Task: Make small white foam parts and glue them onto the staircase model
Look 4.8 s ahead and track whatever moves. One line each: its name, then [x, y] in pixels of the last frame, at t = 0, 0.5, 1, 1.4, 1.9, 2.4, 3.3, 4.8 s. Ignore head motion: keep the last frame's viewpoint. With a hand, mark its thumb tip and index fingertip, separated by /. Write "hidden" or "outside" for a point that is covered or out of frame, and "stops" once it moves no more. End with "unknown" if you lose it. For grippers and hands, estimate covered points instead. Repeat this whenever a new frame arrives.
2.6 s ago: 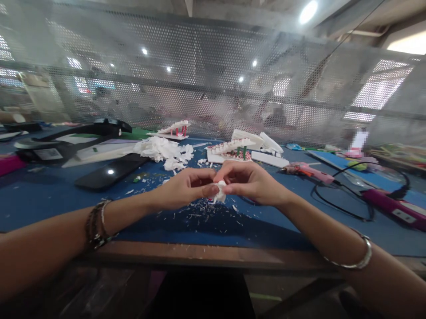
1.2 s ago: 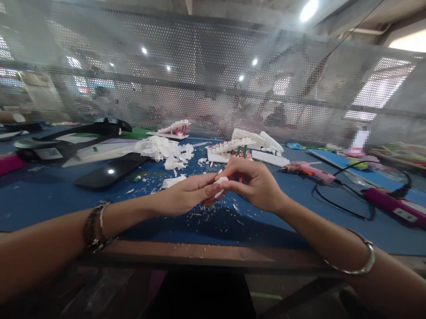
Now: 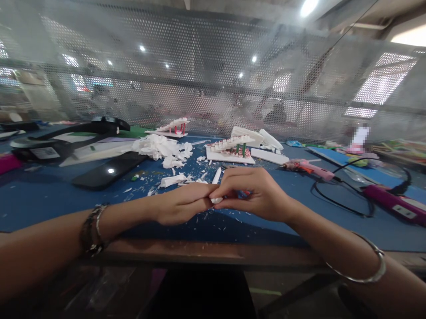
crumpled white foam piece: [216, 200] [218, 194] [219, 188] [217, 189] [217, 184] [216, 191] [214, 182] [209, 162]
red and yellow scissors: [246, 192] [246, 192] [246, 192] [246, 192] [246, 192] [246, 192] [247, 182] [237, 183]
left hand: [219, 199]/[228, 214] [219, 200]/[227, 204] [213, 191]/[218, 193] [214, 188]/[211, 197] [217, 186]/[213, 198] [217, 196]/[209, 203] [217, 185]/[217, 202] [209, 166]/[202, 182]
right hand: [215, 209]/[212, 201] [213, 200]/[215, 199] [226, 180]/[215, 184] [222, 191]/[215, 189] [218, 189]/[218, 184] [214, 200]/[213, 194] [252, 186]/[255, 187] [215, 191]/[230, 188]

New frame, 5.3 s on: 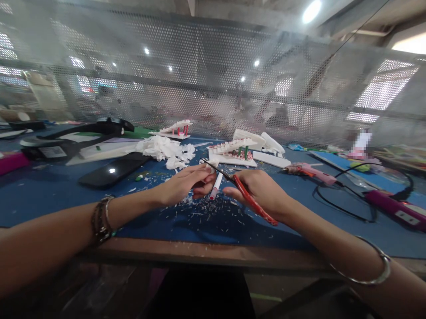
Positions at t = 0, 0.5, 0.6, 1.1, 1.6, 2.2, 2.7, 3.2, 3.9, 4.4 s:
crumpled white foam piece: [213, 163] [216, 168] [216, 168] [217, 172] [216, 174] [204, 186] stops
red and yellow scissors: [242, 187] [241, 189] [240, 189] [235, 189] [237, 191] [246, 182] [260, 177] [262, 193] [263, 205] [263, 205]
left hand: [211, 170]/[205, 184] [216, 175]/[205, 191] [215, 175]/[206, 190] [218, 179]/[202, 195] [214, 181]/[201, 194] [196, 183]/[184, 186] [207, 168]/[205, 163] [218, 169]/[217, 169] [206, 171]/[216, 169] [208, 170]/[207, 171]
right hand: [218, 190]/[244, 196] [216, 194]/[234, 191] [216, 191]/[237, 193] [211, 199]/[227, 183] [212, 191]/[234, 193] [223, 179]/[246, 188] [257, 172]/[267, 181] [257, 181]/[264, 185] [230, 180]/[220, 178] [221, 183]/[216, 186]

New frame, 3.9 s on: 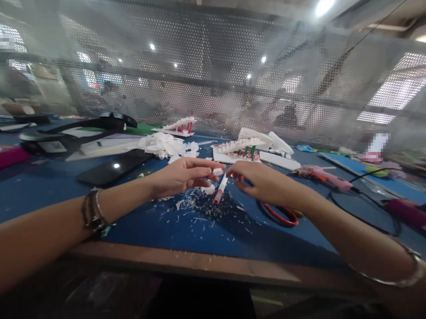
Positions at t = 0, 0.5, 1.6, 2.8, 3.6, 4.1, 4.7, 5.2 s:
white marker with red end: [221, 189] [223, 190] [242, 187] [239, 189] [238, 207] stops
small white foam strip: [218, 171] [214, 172] [213, 181] [208, 200] [216, 192] [219, 187] stops
left hand: [212, 174]/[223, 171] [214, 172]/[213, 173] [213, 187]/[223, 175] [210, 204]/[212, 204] [220, 198]/[217, 185] [220, 191]/[217, 186] [220, 186]/[214, 188] [218, 185]/[213, 187]
right hand: [237, 184]/[226, 180] [227, 186]/[221, 189] [247, 184]/[236, 182] [246, 187]/[230, 187] [222, 196]/[222, 195] [225, 191]/[220, 185] [228, 191]/[221, 188] [220, 189]/[225, 191]

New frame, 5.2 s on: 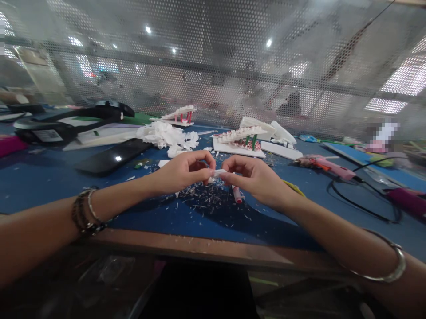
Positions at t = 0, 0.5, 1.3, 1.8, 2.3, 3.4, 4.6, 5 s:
small white foam strip: [219, 173] [218, 170] [215, 176] [214, 179] [217, 167] [219, 169] [204, 155] [212, 172]
left hand: [216, 173]/[212, 174] [214, 164]/[213, 169] [215, 183]/[220, 174] [215, 183]/[222, 171] [217, 167]/[212, 178] [218, 175]/[205, 182] [207, 160]/[202, 167] [215, 176]/[216, 175]
right hand: [218, 176]/[224, 178] [220, 171]/[221, 176] [220, 175]/[225, 180] [217, 177]/[222, 181] [220, 172]/[224, 172] [224, 168]/[227, 174] [208, 207]/[194, 205] [217, 190]/[213, 192]

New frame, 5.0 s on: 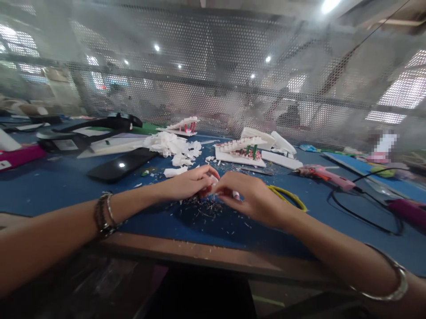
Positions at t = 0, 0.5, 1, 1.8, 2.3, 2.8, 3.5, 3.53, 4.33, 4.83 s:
small white foam strip: [214, 181] [205, 176] [197, 171] stops
thin white foam sheet: [175, 172] [175, 172] [175, 172] [176, 173] [216, 155] [217, 160] [215, 171] stops
left hand: [216, 184]/[217, 183] [225, 190]/[217, 195] [204, 155]/[201, 168] [176, 172]/[176, 175] [216, 158]/[222, 146] [217, 167]/[214, 164] [226, 185]/[219, 175] [225, 183]/[219, 177] [213, 171]/[216, 174] [206, 171]/[208, 172]
right hand: [219, 198]/[214, 199] [219, 193]/[214, 196] [234, 177]/[229, 181] [237, 182]/[232, 187] [212, 162]/[219, 160] [221, 163]/[226, 168] [222, 180]/[218, 162] [222, 179]/[218, 162] [240, 168]/[231, 155] [230, 172]/[237, 166]

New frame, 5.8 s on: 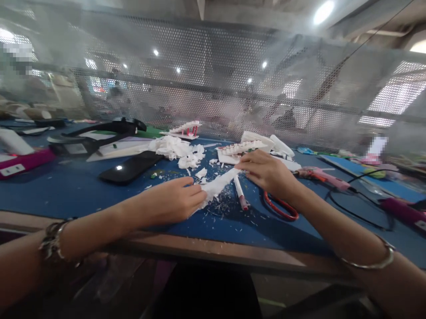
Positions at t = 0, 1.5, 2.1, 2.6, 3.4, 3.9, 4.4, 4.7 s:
thin white foam sheet: [218, 184] [221, 198] [216, 202] [207, 201] [211, 203] stops
left hand: [195, 199]/[191, 205] [195, 213]/[189, 218] [185, 216]/[195, 212] [193, 220]/[195, 219] [208, 232]/[207, 227] [210, 237]/[207, 242] [202, 240]/[209, 239] [202, 234]/[206, 224]
right hand: [245, 171]/[234, 175] [202, 216]/[207, 226] [211, 223]/[203, 217] [207, 221]/[204, 220] [216, 224]/[211, 216] [215, 219]/[214, 224] [214, 222]/[211, 215] [212, 234]/[210, 228]

